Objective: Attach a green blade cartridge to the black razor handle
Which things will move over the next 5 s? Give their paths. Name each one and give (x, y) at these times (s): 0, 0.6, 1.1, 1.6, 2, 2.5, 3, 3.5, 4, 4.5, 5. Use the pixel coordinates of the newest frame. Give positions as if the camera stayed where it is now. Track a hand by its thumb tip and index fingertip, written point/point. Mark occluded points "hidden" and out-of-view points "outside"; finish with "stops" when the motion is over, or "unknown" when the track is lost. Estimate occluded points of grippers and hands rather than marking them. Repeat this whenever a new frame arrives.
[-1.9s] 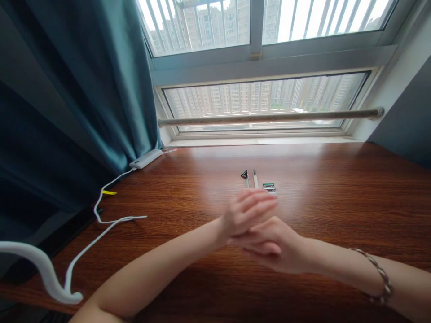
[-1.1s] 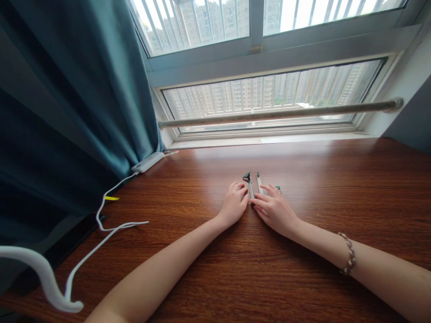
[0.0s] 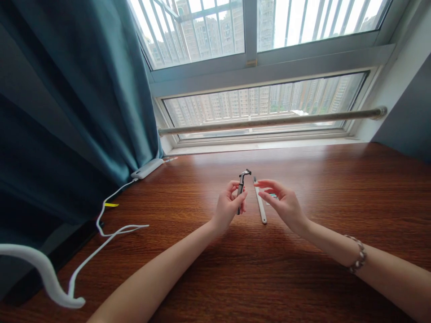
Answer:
black and gray razor handle: (240, 192) (249, 200) (249, 200) (249, 200) (249, 201) (249, 201) (244, 199) (241, 198) stops
green and black blade cartridge: (249, 171) (261, 190) (262, 191) (262, 191) (262, 190) (262, 191) (265, 187) (260, 190) (256, 203) (256, 201) (255, 209)
left hand: (248, 192)/(244, 189) (248, 193)/(255, 210) (250, 194)/(247, 210) (251, 193)/(246, 211) (251, 193)/(247, 211) (250, 193)/(248, 212) (245, 189)/(248, 208) (240, 184)/(246, 204) (238, 182)/(239, 204) (238, 183)/(241, 204) (243, 188)/(242, 196)
right hand: (260, 194)/(257, 184) (262, 204)/(256, 183) (262, 202)/(256, 184) (262, 202)/(255, 184) (262, 202)/(255, 184) (263, 203)/(256, 185) (264, 198)/(260, 181) (262, 198)/(254, 184) (254, 212)/(255, 201) (259, 209)/(252, 197) (255, 219)/(252, 207)

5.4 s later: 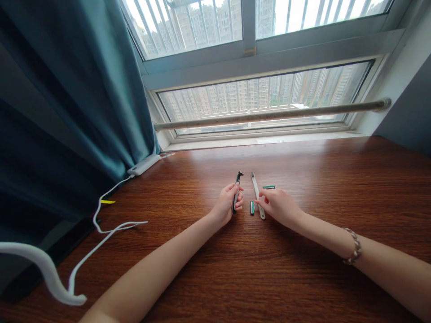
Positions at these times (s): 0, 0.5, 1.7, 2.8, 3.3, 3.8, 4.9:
black and gray razor handle: (236, 192) (244, 190) (251, 197) (249, 195) (247, 192) (249, 193) (252, 205)
white toothbrush: (258, 195) (264, 178) (289, 190) (278, 199) (284, 191) (285, 196) (280, 196)
left hand: (240, 183)/(242, 190) (248, 194)/(250, 191) (254, 203)/(256, 197) (253, 201)/(255, 196) (250, 198)/(253, 196) (250, 199)/(254, 198) (253, 195)/(261, 201)
right hand: (257, 201)/(260, 200) (267, 191)/(262, 185) (296, 197)/(295, 199) (290, 206)/(288, 210) (291, 200)/(294, 209) (291, 204)/(287, 209) (290, 206)/(285, 206)

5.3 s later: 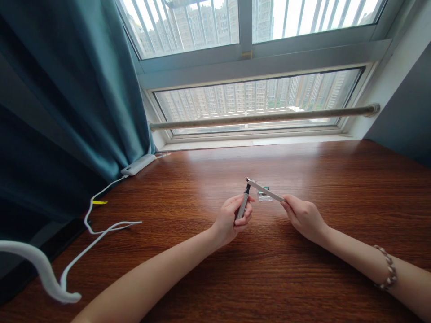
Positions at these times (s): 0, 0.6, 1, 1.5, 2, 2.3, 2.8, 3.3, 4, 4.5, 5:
white toothbrush: (271, 194) (271, 198) (276, 192) (274, 194) (276, 197) (274, 194) (281, 192) (277, 196) stops
left hand: (245, 197)/(253, 201) (244, 196)/(249, 205) (245, 197)/(249, 207) (245, 199)/(249, 211) (246, 198)/(250, 211) (246, 199)/(252, 210) (248, 200)/(250, 204) (246, 199)/(244, 200) (247, 201)/(244, 201) stops

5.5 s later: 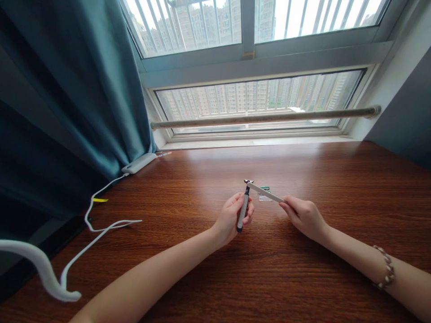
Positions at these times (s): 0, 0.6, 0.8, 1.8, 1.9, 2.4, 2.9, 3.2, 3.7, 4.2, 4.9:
black and gray razor handle: (244, 205) (222, 191) (223, 191) (218, 204) (223, 195) stops
green and black blade cartridge: (246, 211) (246, 211) (246, 211) (246, 211) (246, 211) (246, 211) (246, 211) (252, 201) (252, 204) (260, 185) (261, 183)
white toothbrush: (271, 196) (276, 190) (276, 190) (276, 193) (276, 194) (218, 183) (230, 203) (238, 217) (238, 213) stops
left hand: (245, 195)/(249, 202) (227, 184)/(224, 189) (227, 184)/(226, 190) (229, 185)/(225, 182) (234, 186)/(231, 180) (218, 173)/(223, 185) (241, 192)/(240, 198) (251, 196)/(251, 207) (250, 197)/(252, 208) (243, 191)/(254, 200) (249, 199)/(248, 209)
right hand: (283, 207)/(284, 211) (285, 202)/(288, 209) (286, 202)/(284, 208) (286, 200)/(282, 210) (283, 202)/(280, 213) (246, 211)/(243, 205) (248, 216)/(244, 197) (253, 209)/(259, 186) (252, 213)/(252, 196) (261, 194)/(257, 182) (268, 189)/(260, 181)

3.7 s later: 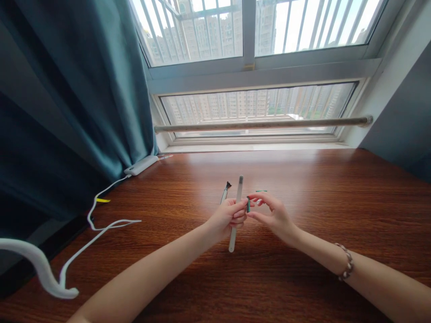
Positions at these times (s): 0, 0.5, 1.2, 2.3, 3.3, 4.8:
green and black blade cartridge: (249, 205) (257, 188) (259, 186) (260, 185) stops
white toothbrush: (236, 214) (237, 211) (238, 212) (243, 216) (242, 216) (242, 221)
left hand: (248, 200)/(249, 210) (241, 193)/(252, 203) (247, 201)/(246, 210) (253, 206)/(250, 214) stops
right hand: (249, 214)/(249, 198) (258, 197)/(255, 186) (264, 192)/(257, 185) (265, 191)/(258, 185) (263, 192)/(260, 187) (261, 195)/(261, 182)

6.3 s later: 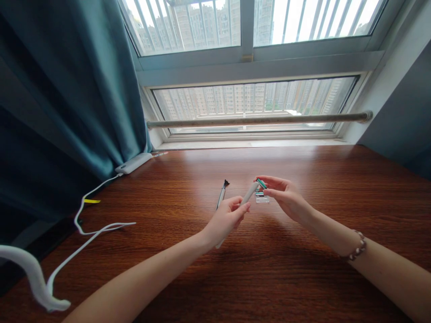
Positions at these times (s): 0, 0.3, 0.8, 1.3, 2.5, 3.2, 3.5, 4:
green and black blade cartridge: (261, 184) (261, 185) (262, 183) (262, 184) (259, 189) (254, 191) stops
right hand: (263, 193)/(258, 179) (262, 194)/(257, 180) (264, 190)/(260, 180) (264, 190)/(259, 181) (262, 196)/(256, 181) (260, 201)/(252, 186) (258, 199)/(254, 189) (259, 193)/(253, 191)

